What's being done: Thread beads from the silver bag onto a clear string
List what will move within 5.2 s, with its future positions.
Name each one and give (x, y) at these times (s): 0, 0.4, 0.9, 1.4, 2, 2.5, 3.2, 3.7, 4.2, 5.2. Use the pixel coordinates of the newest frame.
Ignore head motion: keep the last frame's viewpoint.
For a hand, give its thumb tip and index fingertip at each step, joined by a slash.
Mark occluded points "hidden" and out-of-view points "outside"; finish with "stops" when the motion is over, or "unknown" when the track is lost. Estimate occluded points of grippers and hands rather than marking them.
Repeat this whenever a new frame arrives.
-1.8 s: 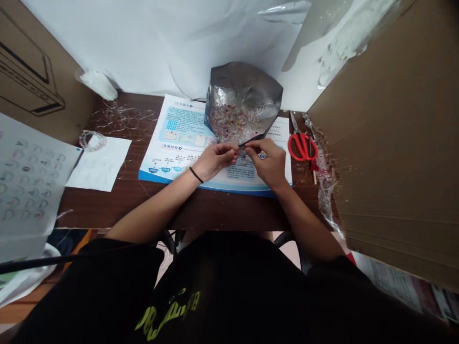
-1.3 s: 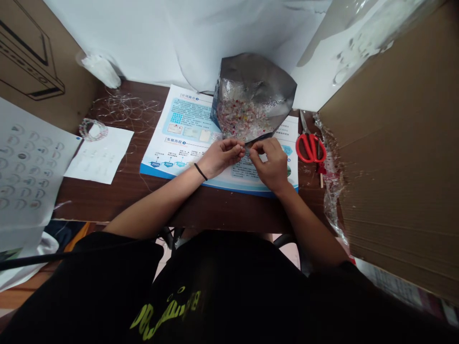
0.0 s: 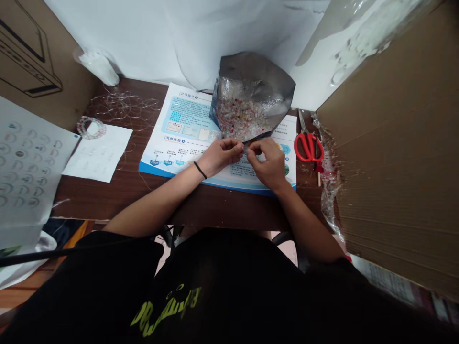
clear string with beads: (245, 150) (245, 150) (243, 151) (235, 148) (264, 137) (270, 141) (261, 142) (251, 149) stops
left hand: (244, 146)/(240, 148) (245, 147)/(242, 149) (246, 146)/(240, 152) (220, 121)/(218, 130) (267, 137)/(259, 141) (261, 126)/(260, 126) (258, 126)/(258, 125) (246, 146)/(244, 144) (247, 141)/(246, 146) (251, 144)/(247, 148)
right hand: (249, 149)/(250, 155) (249, 149)/(249, 153) (244, 151)/(243, 151) (250, 153)/(250, 153) (267, 137)/(261, 136) (274, 132)/(272, 137) (264, 138)/(260, 140) (256, 144)/(253, 149) (254, 147)/(252, 151) (252, 147)/(250, 151)

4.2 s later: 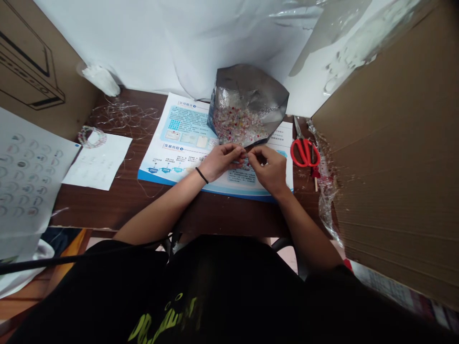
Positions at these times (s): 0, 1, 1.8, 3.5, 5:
left hand: (244, 149)/(243, 153) (248, 151)/(244, 155) (232, 133)/(228, 143) (262, 128)/(260, 127) (244, 152)/(243, 155)
right hand: (250, 154)/(249, 159) (248, 154)/(248, 158) (246, 158)/(245, 159) (257, 148)/(254, 144) (251, 152)/(248, 152)

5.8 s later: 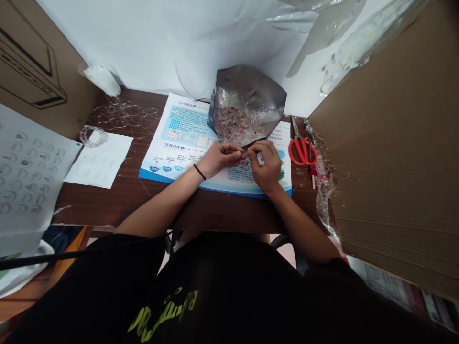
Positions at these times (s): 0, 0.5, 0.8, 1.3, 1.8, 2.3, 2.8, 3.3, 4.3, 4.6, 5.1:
clear string with beads: (245, 155) (244, 155) (244, 156) (242, 157) (233, 152) (244, 149) (257, 146) (259, 143) (250, 155) stops
left hand: (243, 155)/(241, 152) (244, 154)/(242, 155) (244, 153)/(242, 155) (244, 153)/(241, 157) (221, 126)/(218, 136) (241, 141)/(236, 149) (253, 129)/(251, 132) (257, 131)/(257, 131) (244, 149)/(245, 147) stops
right hand: (251, 151)/(249, 153) (248, 152)/(246, 154) (248, 152)/(246, 154) (245, 154)/(243, 154) (246, 154)/(246, 156) (249, 151)/(250, 146) (261, 143)/(258, 147) (262, 143)/(257, 140) (255, 148)/(252, 150) (250, 150)/(249, 154) (251, 152)/(251, 157)

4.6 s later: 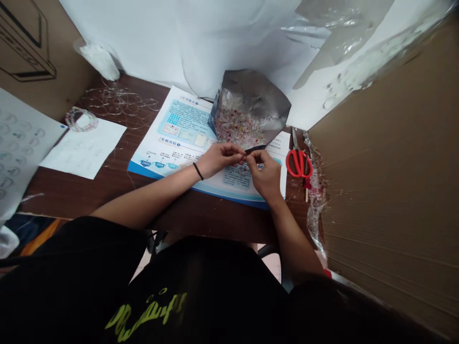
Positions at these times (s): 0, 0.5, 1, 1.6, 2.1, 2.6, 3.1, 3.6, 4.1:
left hand: (244, 158)/(245, 155) (245, 156)/(245, 155) (244, 155)/(246, 156) (243, 155)/(245, 155) (244, 156)/(245, 156) (244, 155)/(245, 157) (246, 157)/(243, 161) (249, 159)/(243, 163) (248, 164)/(242, 166)
right hand: (249, 157)/(248, 160) (250, 158)/(249, 163) (249, 158)/(248, 162) (249, 158)/(248, 162) (249, 157)/(248, 162) (247, 157)/(246, 159) (244, 159)/(243, 159) (246, 158)/(242, 158) (241, 163)/(242, 146)

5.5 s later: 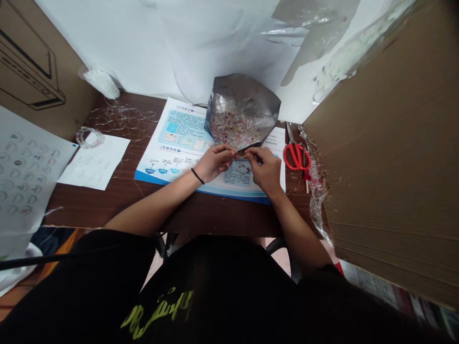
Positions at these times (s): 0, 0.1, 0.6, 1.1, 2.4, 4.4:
clear string with beads: (240, 158) (239, 158) (241, 159) (241, 160) (233, 158) (257, 148)
left hand: (235, 154)/(235, 153) (235, 155)/(236, 153) (239, 157)/(238, 154) (241, 155)/(239, 157) (226, 140)/(223, 149) (254, 137)/(254, 138)
right hand: (247, 153)/(244, 154) (245, 155)/(241, 155) (246, 155)/(244, 158) (247, 156)/(244, 158) (244, 158)/(242, 160) (263, 143)/(263, 138)

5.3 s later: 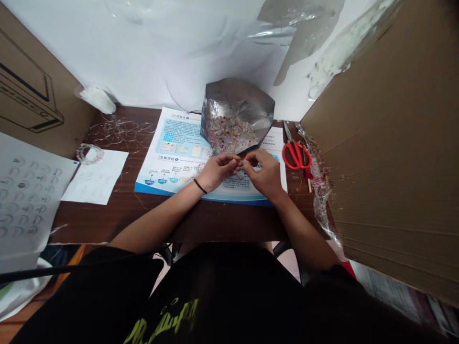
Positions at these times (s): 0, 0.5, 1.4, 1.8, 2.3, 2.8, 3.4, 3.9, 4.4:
clear string with beads: (242, 164) (241, 165) (241, 164) (240, 164) (238, 164) (236, 167) (233, 163) stops
left hand: (240, 162)/(238, 161) (238, 162)/(239, 159) (238, 159)/(236, 160) (238, 159)/(237, 161) (238, 158)/(238, 165) (238, 160)/(235, 170) (232, 158)/(229, 167) (229, 157)/(225, 166) (222, 151)/(220, 161)
right hand: (246, 161)/(245, 165) (245, 162)/(245, 166) (245, 161)/(244, 164) (243, 160)/(243, 164) (240, 162)/(239, 162) (237, 165)/(237, 165) (236, 165)/(237, 167) (238, 164)/(235, 165) (241, 166)/(235, 162)

